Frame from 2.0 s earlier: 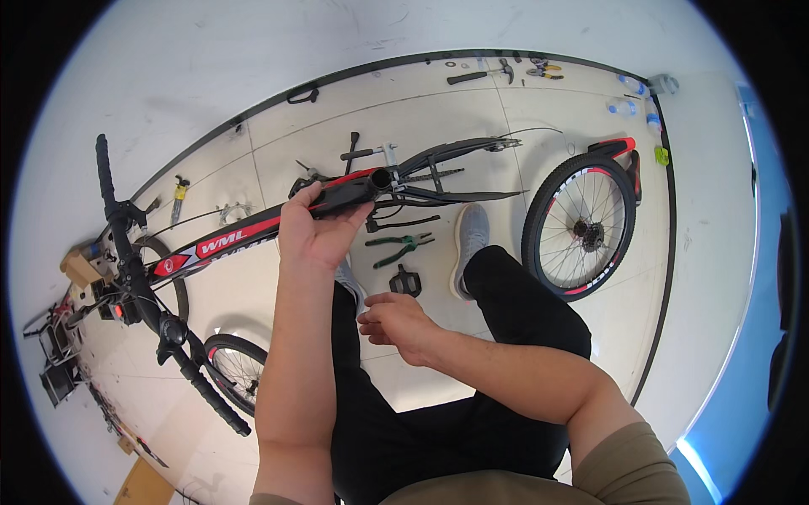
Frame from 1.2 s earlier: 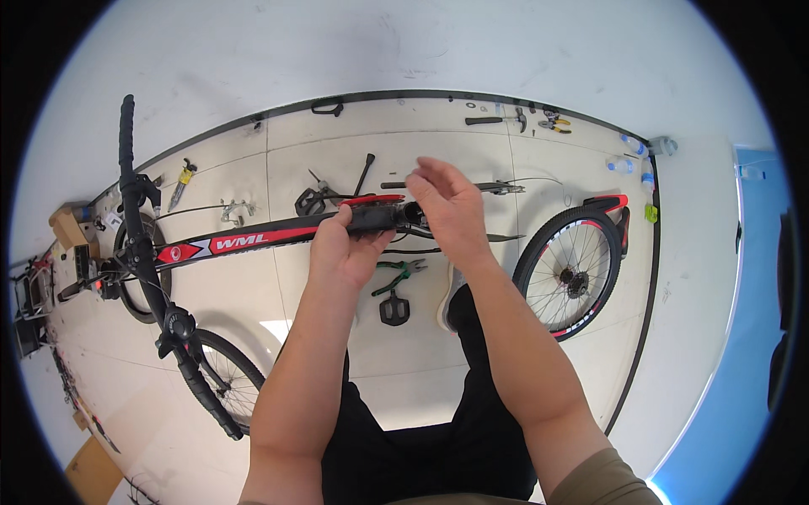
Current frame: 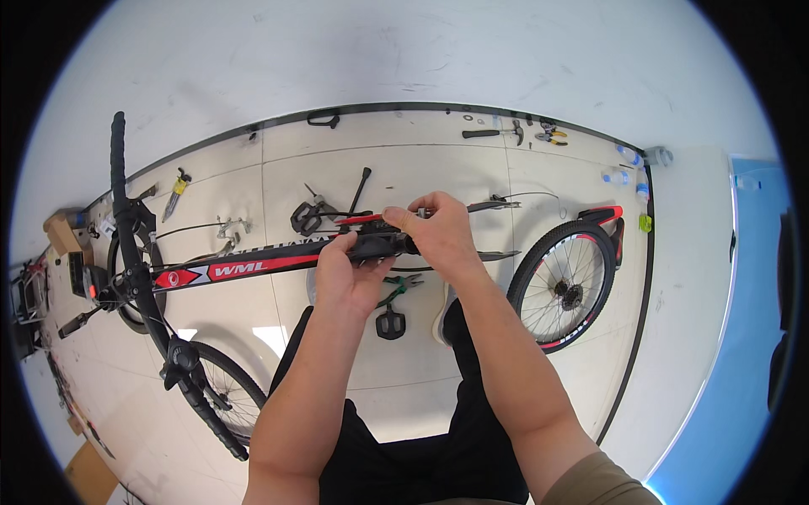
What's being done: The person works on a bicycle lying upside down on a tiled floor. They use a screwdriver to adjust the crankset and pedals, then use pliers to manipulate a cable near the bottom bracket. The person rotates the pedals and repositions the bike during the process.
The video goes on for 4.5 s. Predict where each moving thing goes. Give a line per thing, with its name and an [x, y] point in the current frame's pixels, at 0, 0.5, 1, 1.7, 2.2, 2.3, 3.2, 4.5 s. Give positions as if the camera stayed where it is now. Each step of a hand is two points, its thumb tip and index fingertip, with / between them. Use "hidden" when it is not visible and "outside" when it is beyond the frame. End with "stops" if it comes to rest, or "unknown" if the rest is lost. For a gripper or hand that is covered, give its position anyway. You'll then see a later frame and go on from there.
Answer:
L-shaped metal socket wrench: [421, 212] [415, 209] [421, 213] [391, 215] [403, 215] [405, 215] [426, 215] [426, 213]
right hand: [389, 214]/[413, 215] [383, 212]/[409, 215] [383, 213]/[407, 225] [392, 198]/[403, 212] [382, 214]/[392, 218] [382, 214]/[391, 220] [434, 195]/[430, 208] [445, 190]/[448, 200]

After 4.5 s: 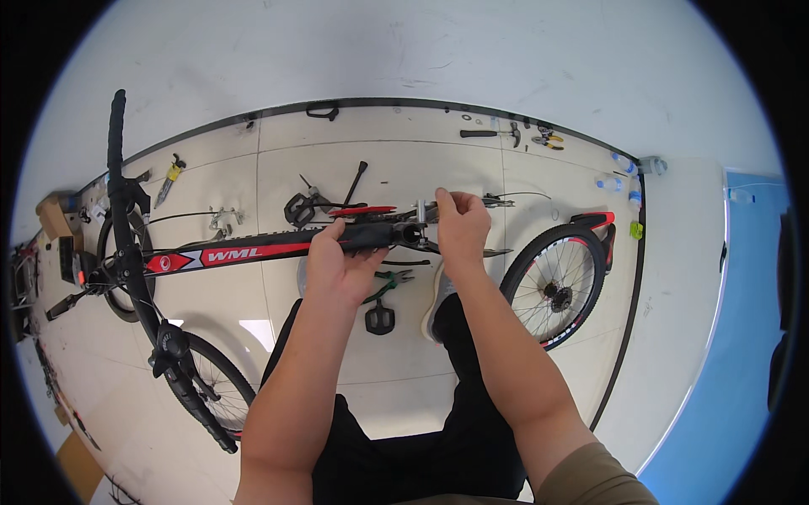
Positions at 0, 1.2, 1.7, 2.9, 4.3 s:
right hand: [443, 186]/[445, 197] [397, 215]/[396, 192] [400, 188]/[400, 192] [445, 191]/[442, 202] [410, 182]/[396, 187]

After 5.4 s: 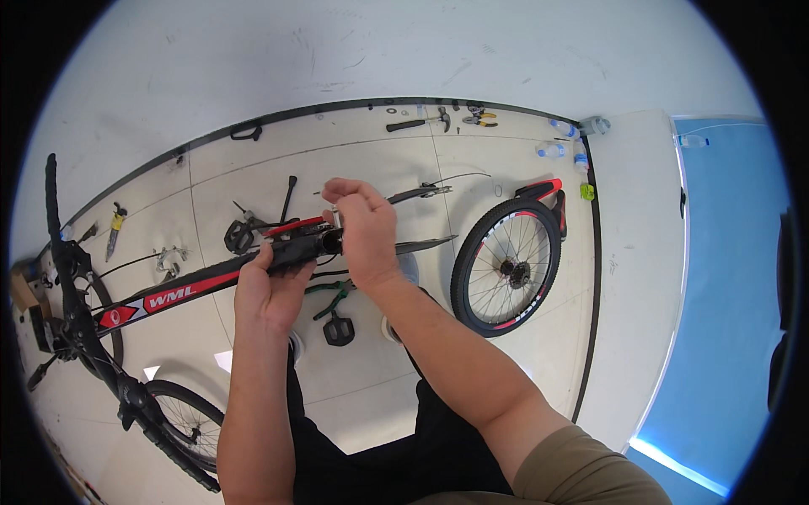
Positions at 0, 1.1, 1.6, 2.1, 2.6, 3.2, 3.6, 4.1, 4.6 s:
L-shaped metal socket wrench: [334, 213] [353, 207] [324, 212] [333, 211] [342, 207] [335, 215] [341, 211] [348, 207] [350, 210]
right hand: [340, 197]/[335, 188] [337, 211]/[357, 196] [331, 202]/[327, 197] [343, 192]/[324, 196] [312, 205]/[321, 193] [303, 222]/[319, 217] [323, 201]/[329, 187] [380, 176]/[354, 191] [373, 183]/[381, 182]

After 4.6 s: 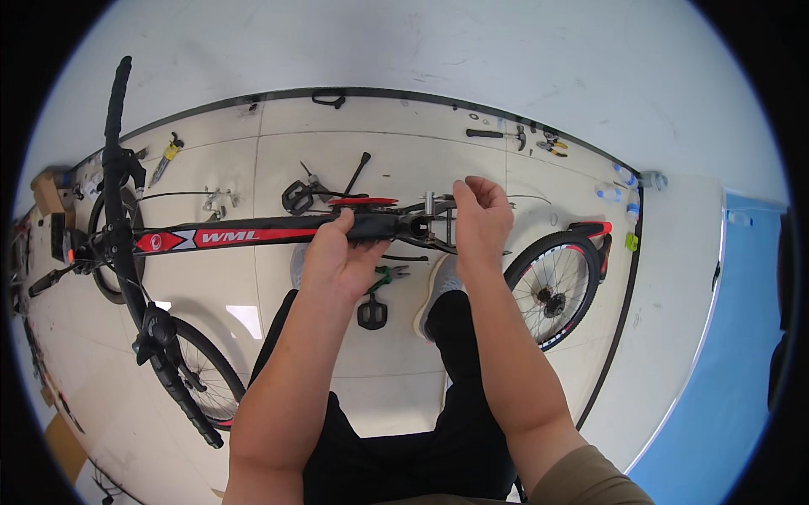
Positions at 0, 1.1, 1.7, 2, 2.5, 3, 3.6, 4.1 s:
L-shaped metal socket wrench: [432, 201] [432, 202] [421, 197] [424, 196] [423, 201] [420, 200] [420, 201] [415, 205]
left hand: [346, 210]/[361, 210] [347, 210]/[364, 208] [348, 211]/[362, 209] [376, 230]/[384, 231] [410, 248]/[401, 205] [415, 245]/[408, 203] stops
right hand: [462, 182]/[467, 182] [442, 178]/[420, 171] [434, 183]/[423, 178] [435, 181]/[427, 178] [433, 182]/[429, 180] [429, 183]/[427, 180] [426, 185]/[417, 190] [418, 181]/[416, 191]

